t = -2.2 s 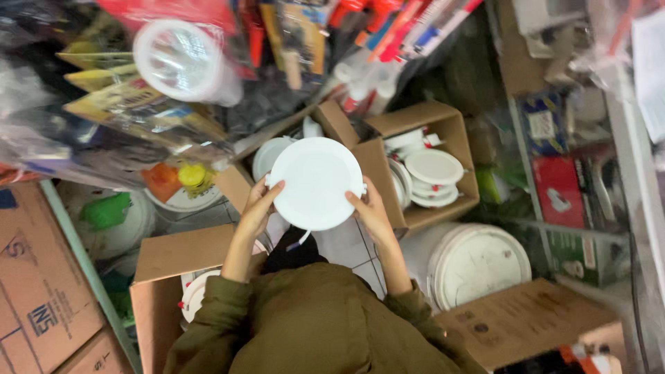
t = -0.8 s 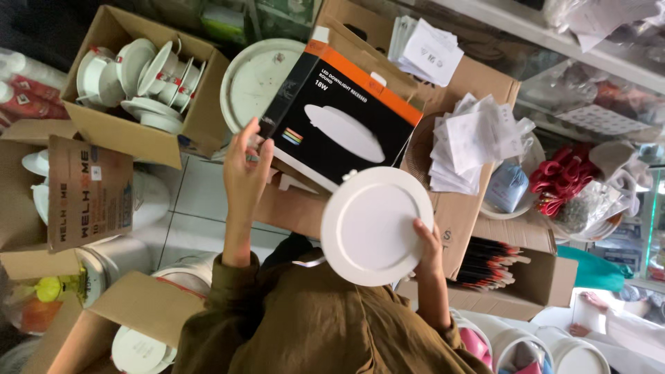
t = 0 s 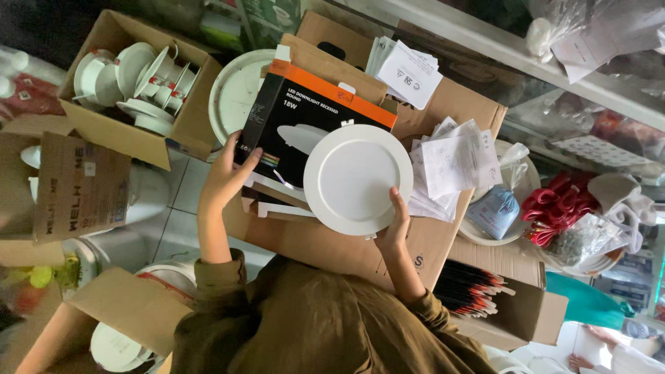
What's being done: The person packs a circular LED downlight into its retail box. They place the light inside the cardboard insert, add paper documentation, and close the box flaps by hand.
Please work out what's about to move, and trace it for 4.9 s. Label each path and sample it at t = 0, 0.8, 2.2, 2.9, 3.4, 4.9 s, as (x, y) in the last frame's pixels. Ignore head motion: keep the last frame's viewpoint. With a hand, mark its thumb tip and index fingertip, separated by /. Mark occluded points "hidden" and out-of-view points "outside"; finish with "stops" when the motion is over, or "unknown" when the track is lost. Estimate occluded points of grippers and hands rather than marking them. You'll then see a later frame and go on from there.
round white LED downlight: (359, 180) (374, 158) (367, 265) stops
black and orange downlight retail box: (310, 135) (304, 67) (295, 251) (278, 260) (280, 246) (266, 296)
left hand: (259, 151)/(247, 131) (251, 71)/(241, 55) (231, 317)/(213, 285) (244, 319)/(242, 319) (223, 296)/(236, 283) (233, 349)/(198, 326)
right hand: (395, 190)/(390, 177) (417, 168)/(426, 163) (379, 240)/(370, 210) (335, 246)/(336, 217) (333, 232)/(334, 199) (331, 262)/(312, 239)

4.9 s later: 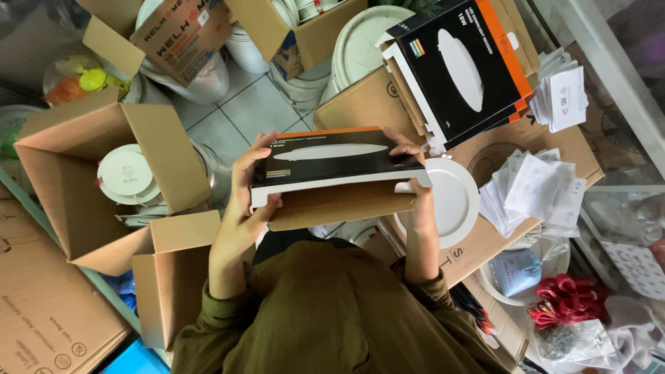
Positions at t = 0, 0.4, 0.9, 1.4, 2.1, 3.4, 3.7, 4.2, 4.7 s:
black and orange downlight retail box: (338, 171) (339, 168) (345, 159) (349, 152) (347, 150) (333, 118) (332, 109) (328, 120) (342, 120)
left hand: (281, 194)/(269, 153) (259, 209)/(276, 165) (291, 221)/(283, 159) (306, 192)/(308, 183) (284, 185)/(274, 170) (312, 185)/(291, 176) (303, 181)/(278, 147) (281, 182)/(271, 166) (277, 180)/(272, 142)
right hand: (414, 179)/(394, 158) (426, 177)/(400, 160) (406, 192)/(418, 154) (403, 171)/(424, 153) (426, 170)/(424, 145) (398, 183)/(421, 135) (394, 201)/(422, 125) (401, 174)/(407, 153) (414, 167)/(423, 145)

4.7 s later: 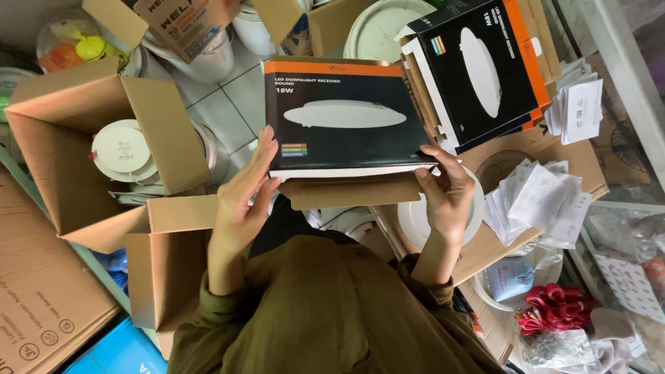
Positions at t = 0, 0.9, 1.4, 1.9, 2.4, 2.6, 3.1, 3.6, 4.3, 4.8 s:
black and orange downlight retail box: (346, 119) (348, 113) (353, 103) (352, 96) (356, 94) (358, 94) (349, 102) (340, 114) (323, 164) (293, 174)
left hand: (276, 180)/(273, 141) (295, 168)/(274, 161) (312, 168)/(272, 115) (309, 159)/(269, 110) (314, 157)/(279, 116) (320, 159)/(282, 114) (327, 162)/(281, 120) (290, 147)/(272, 117) (325, 192)/(296, 170) (338, 224)/(337, 174)
right hand: (417, 170)/(426, 148) (393, 166)/(423, 153) (408, 167)/(434, 152) (402, 164)/(425, 155) (401, 159)/(427, 155) (406, 155)/(432, 149) (398, 154)/(422, 149) (395, 162)/(422, 126) (403, 183)/(414, 141) (345, 212)/(341, 170)

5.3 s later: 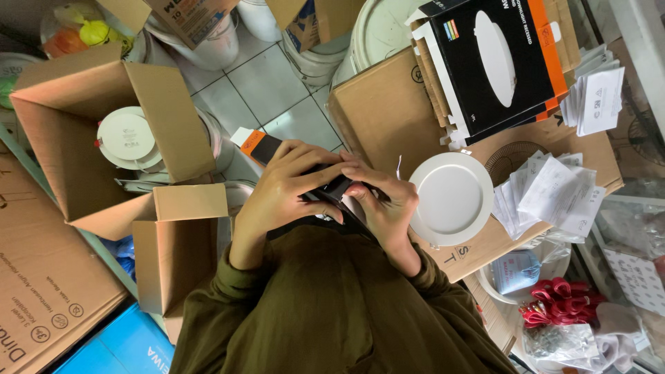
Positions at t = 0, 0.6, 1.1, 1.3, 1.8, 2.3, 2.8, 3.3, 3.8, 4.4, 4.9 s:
black and orange downlight retail box: (310, 177) (317, 174) (317, 172) (317, 174) (285, 161) (289, 162) (282, 160) (297, 167) (288, 165) (317, 175) (365, 105)
left hand: (340, 222)/(347, 168) (338, 220)/(348, 169) (332, 221)/(346, 171) (329, 220)/(339, 168) (334, 205)/(341, 157) (331, 206)/(336, 159) (325, 204)/(333, 159) (329, 210)/(331, 162) (338, 211)/(342, 161) (331, 196)/(336, 150) (198, 119)/(161, 97)
right hand: (344, 185)/(349, 167) (350, 196)/(350, 172) (356, 188)/(354, 171) (346, 197)/(349, 168) (346, 190)/(350, 152) (344, 192)/(345, 158) (337, 199)/(341, 157) (350, 197)/(348, 160) (354, 191)/(355, 156) (343, 185)/(348, 135) (412, 153)/(407, 128)

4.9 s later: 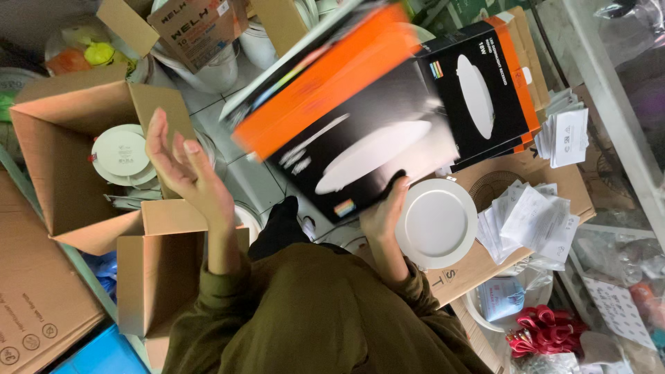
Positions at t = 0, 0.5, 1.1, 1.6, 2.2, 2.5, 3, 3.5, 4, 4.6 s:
black and orange downlight retail box: (359, 130) (315, 112) (270, 192) (301, 184) (310, 219) (308, 219) (297, 221) (285, 213) (257, 182) (296, 183)
left hand: (202, 139)/(168, 118) (271, 166)/(233, 126) (235, 200)/(216, 170) (219, 188)/(207, 175) (252, 223)/(261, 194) (264, 220)/(236, 161) (250, 215)/(244, 183) (265, 178)/(278, 170) (267, 161)/(280, 163) (286, 148)/(304, 148)
right hand: (403, 176)/(398, 152) (340, 203)/(357, 169) (367, 196)/(377, 177) (347, 232)/(355, 237) (357, 228)/(346, 209) (342, 214)/(325, 206) (307, 219)/(286, 211) (290, 225)/(270, 211) (323, 239)/(329, 187) (331, 179)/(330, 182)

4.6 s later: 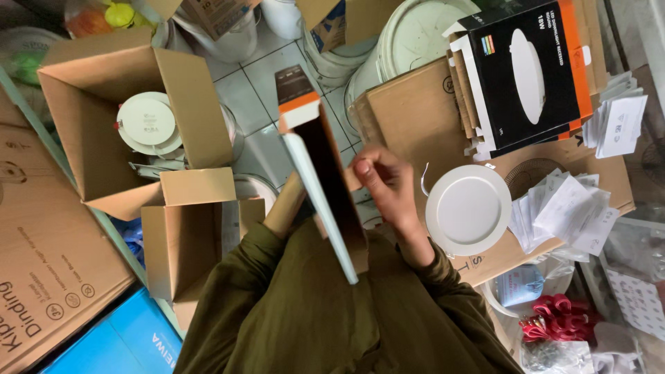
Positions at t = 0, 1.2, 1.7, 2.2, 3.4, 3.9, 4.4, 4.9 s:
round white LED downlight: (469, 210) (469, 210) (469, 210) (469, 210) (469, 210) (469, 210) (469, 210) (484, 210)
black and orange downlight retail box: (317, 166) (362, 164) (361, 169) (353, 177) (332, 182) (327, 190) (328, 190) (346, 191)
left hand: (308, 129)/(326, 129) (284, 174)/(288, 158) (312, 198)/(254, 140) (316, 221)/(286, 162) (324, 215)/(287, 163) (328, 215)/(300, 172) (303, 206)/(285, 159) (320, 204)/(311, 157)
right hand: (360, 165)/(357, 168) (407, 190)/(445, 148) (469, 209)/(449, 185) (464, 172)/(419, 141) (367, 190)/(348, 157) (371, 198)/(352, 174) (497, 204)/(520, 195) (480, 211)/(491, 207)

